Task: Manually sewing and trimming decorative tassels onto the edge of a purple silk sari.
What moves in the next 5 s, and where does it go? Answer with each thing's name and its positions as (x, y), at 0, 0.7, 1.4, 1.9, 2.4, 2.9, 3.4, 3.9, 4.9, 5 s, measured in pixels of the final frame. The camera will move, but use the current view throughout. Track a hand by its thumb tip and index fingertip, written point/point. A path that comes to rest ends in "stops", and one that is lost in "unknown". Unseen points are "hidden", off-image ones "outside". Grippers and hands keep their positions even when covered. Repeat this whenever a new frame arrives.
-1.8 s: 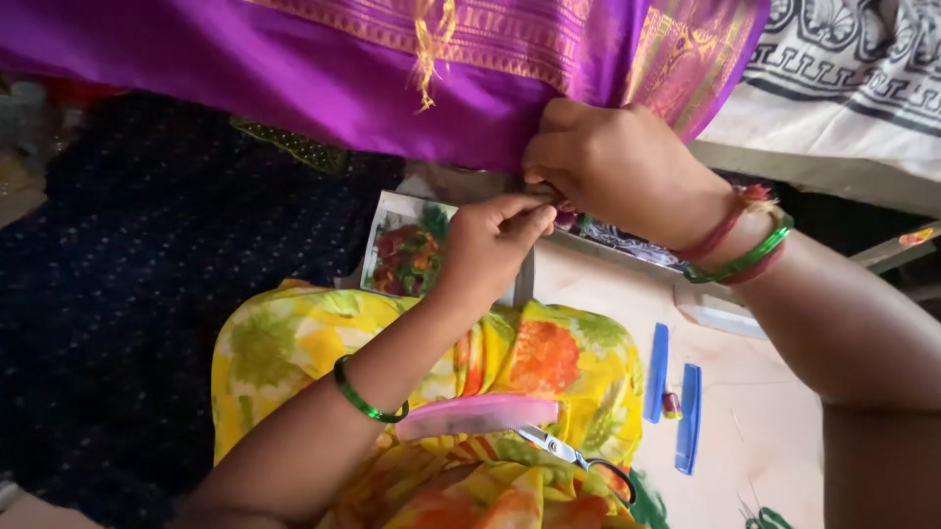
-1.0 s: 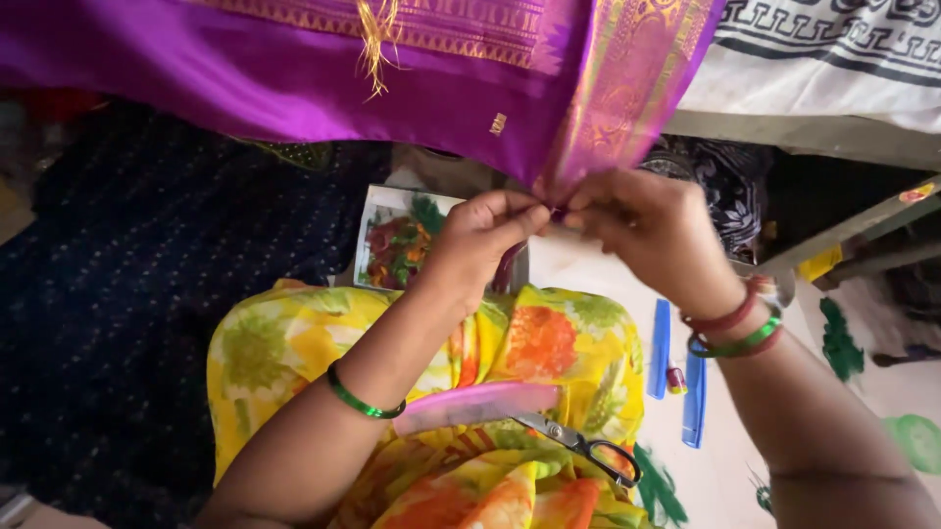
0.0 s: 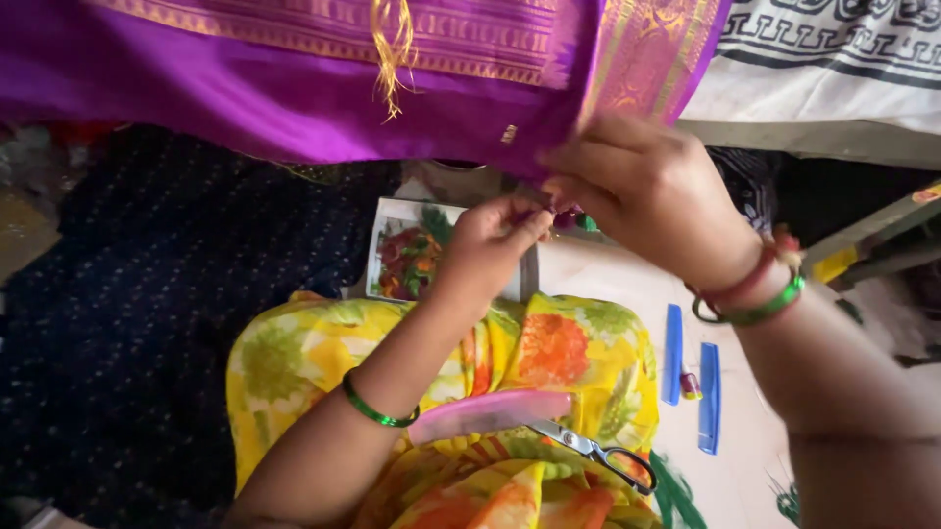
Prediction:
purple silk sari with gold border: (412, 76) (422, 70) (424, 64) (416, 67) (416, 70) (412, 73) (415, 71) (424, 77) (435, 73) (434, 76)
left hand: (547, 219)/(547, 220) (547, 216)/(541, 208) (569, 217)/(562, 211) (533, 189)/(536, 206) (550, 201)/(538, 199) (574, 228)/(571, 219) (553, 223)/(552, 219) (552, 221)/(559, 201) (568, 229)/(567, 226) (570, 230)/(567, 227)
right hand: (556, 194)/(553, 170) (549, 195)/(534, 180) (596, 208)/(593, 208) (574, 209)/(574, 215) (574, 211)/(576, 216) (581, 218)/(592, 216) (600, 205)/(591, 188) (581, 220)/(576, 203) (594, 234)/(595, 207) (593, 229)/(596, 208)

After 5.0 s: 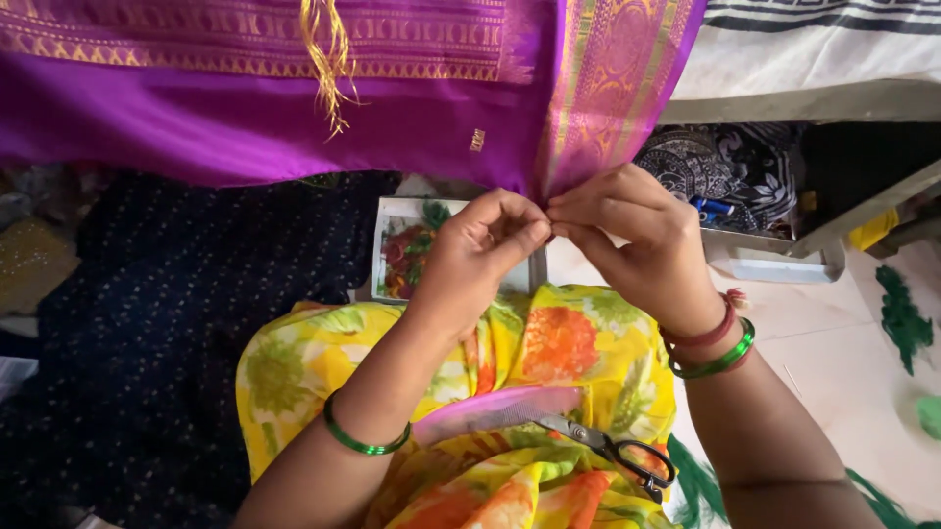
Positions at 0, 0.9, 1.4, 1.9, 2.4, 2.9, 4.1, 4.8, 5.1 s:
short gold tying thread: hidden (547, 231) (543, 228) (540, 225) (543, 200) hidden (560, 212) (530, 226) (521, 226)
left hand: (542, 229)/(539, 225) (547, 254)/(543, 248) (546, 219)/(587, 187) (526, 225)/(515, 226) (517, 196)/(517, 200) (547, 214)/(541, 211) (514, 204)/(502, 209) (515, 258)/(511, 253) (519, 251)/(519, 245)
right hand: (560, 228)/(558, 207) (573, 188)/(588, 177) (569, 242)/(567, 229) (584, 232)/(560, 222) (587, 230)/(563, 214) (576, 198)/(571, 178) (595, 214)/(606, 213) (559, 257)/(553, 254) (530, 306)/(522, 301)

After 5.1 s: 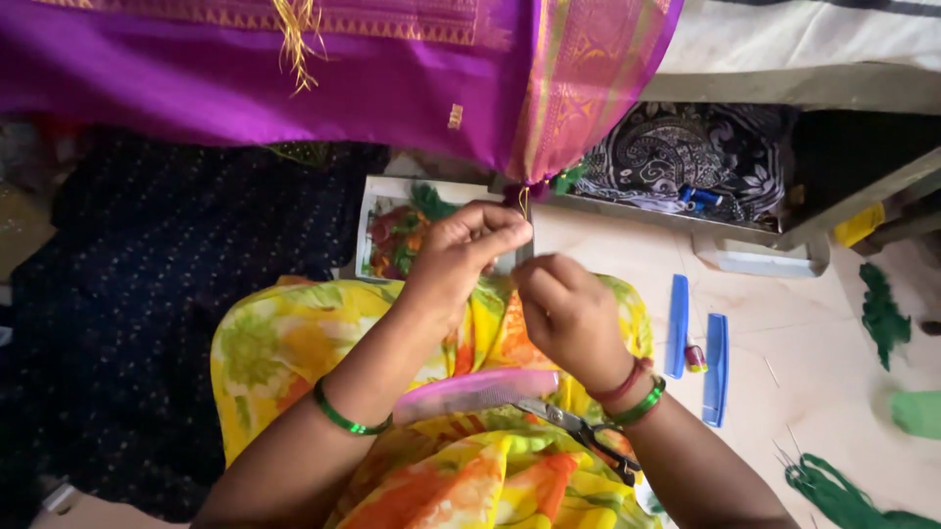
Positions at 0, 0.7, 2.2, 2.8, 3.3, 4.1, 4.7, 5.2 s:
black-handled scissors: (579, 428) (612, 446) (700, 278) (680, 257) (644, 234) (639, 240) (571, 424) (571, 424)
purple silk thread bundle with needle: (512, 198) hidden (503, 226) (497, 247) (492, 249) (509, 238) (523, 228) (494, 282)
left hand: (520, 232)/(521, 226) (510, 177)/(499, 182) (533, 162)/(544, 160) (524, 194)/(534, 202) (516, 193)/(527, 200) (514, 195)/(522, 197) (521, 232)/(534, 237) (508, 223)/(527, 235)
right hand: (530, 288)/(521, 282) (653, 501)/(630, 450) (706, 344)/(747, 336) (680, 320)/(710, 277) (657, 299)/(710, 258) (652, 301)/(690, 272) (618, 423)/(614, 420) (529, 330)/(516, 300)

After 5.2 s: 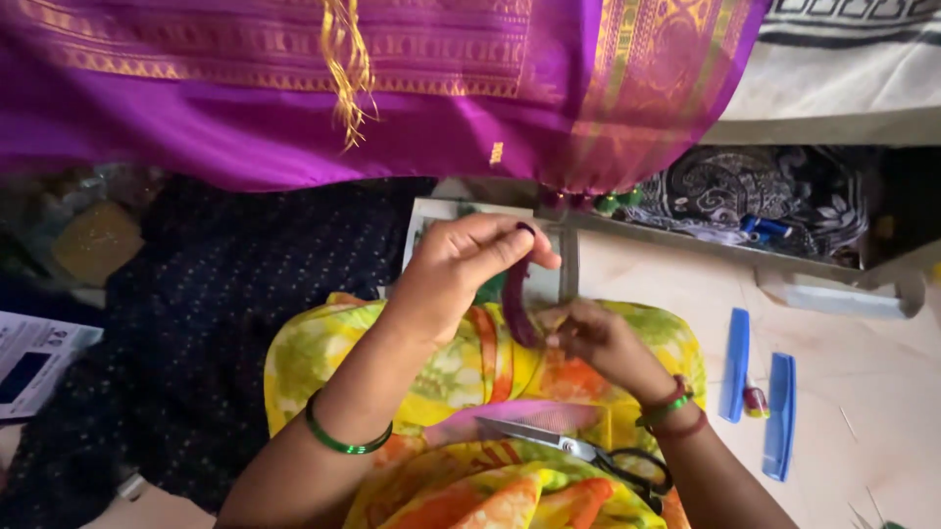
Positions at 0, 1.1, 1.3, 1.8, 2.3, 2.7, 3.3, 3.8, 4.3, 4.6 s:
purple silk sari with gold border: (400, 88) (400, 88) (400, 88) (400, 88) (400, 88) (400, 88) (409, 89) (420, 90) (427, 96) (431, 97)
purple silk thread bundle with needle: (515, 297) (643, 234) (691, 219) (656, 287) (656, 290) (657, 293) (663, 286) (588, 293) (545, 265) (563, 267)
left hand: (526, 240)/(544, 251) (463, 252)/(448, 249) (506, 253)/(493, 265) (582, 332)/(558, 331) (625, 337)/(632, 273) (593, 330)/(569, 324) (574, 190)/(586, 193) (564, 188)/(567, 229) (558, 228)/(565, 223) (560, 234)/(566, 231)
right hand: (551, 344)/(538, 314) (662, 218)/(688, 180) (610, 247)/(603, 247) (828, 223)/(817, 237) (675, 296)/(675, 284) (843, 239)/(836, 238) (671, 253)/(678, 250) (608, 258)/(604, 247) (590, 251)/(581, 243) (586, 244)/(577, 243)

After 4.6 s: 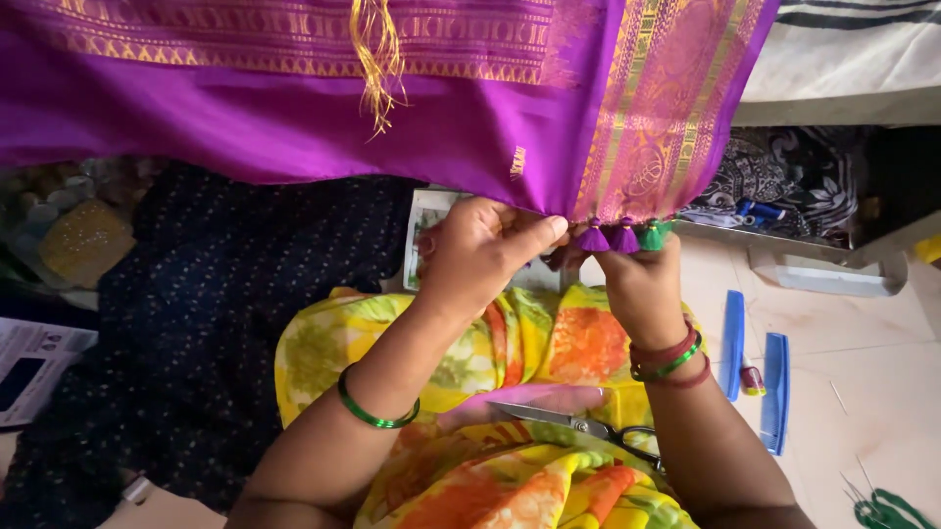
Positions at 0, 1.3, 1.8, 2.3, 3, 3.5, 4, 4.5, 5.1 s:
purple silk sari with gold border: (423, 85) (378, 32) (347, 19) (344, 22) (389, 49) (390, 50) (380, 58) (366, 56) (380, 69)
purple silk thread bundle with needle: (559, 257) (539, 270) hidden hidden hidden hidden (557, 246) (577, 238) (605, 181)
left hand: (555, 223)/(562, 220) (557, 223)/(555, 256) (562, 217)/(553, 233) (560, 223)/(550, 241) (604, 239)/(594, 244) (583, 208)/(548, 251) (577, 204)/(592, 226) (582, 199)/(609, 209) (576, 187)/(596, 209)
right hand: (583, 234)/(573, 232) (604, 261)/(602, 245) unknown

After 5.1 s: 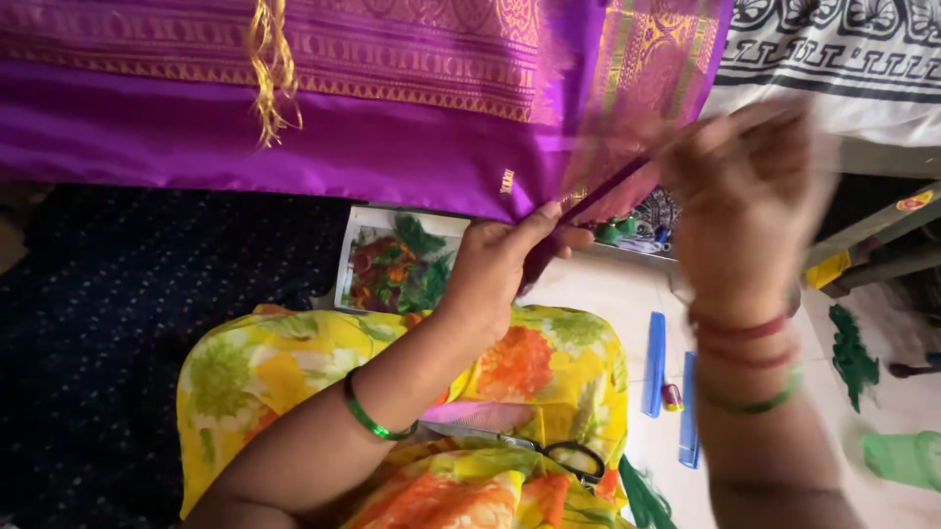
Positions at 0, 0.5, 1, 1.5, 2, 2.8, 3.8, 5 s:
purple silk sari with gold border: (390, 96) (388, 93) (403, 111) (386, 94) (389, 100) (388, 83) (390, 93) (543, 200)
purple silk thread bundle with needle: (581, 209) (716, 135) (679, 330) (531, 244) (517, 261) (548, 255) (516, 293) (496, 275)
left hand: (551, 212)/(570, 234) (546, 213)/(562, 230) (541, 256)/(553, 235) (527, 236)/(543, 240) (505, 251)/(506, 240) (544, 205)/(544, 205) (534, 239)/(545, 254) (539, 220)/(541, 208)
right hand: (689, 132)/(715, 130) outside unknown

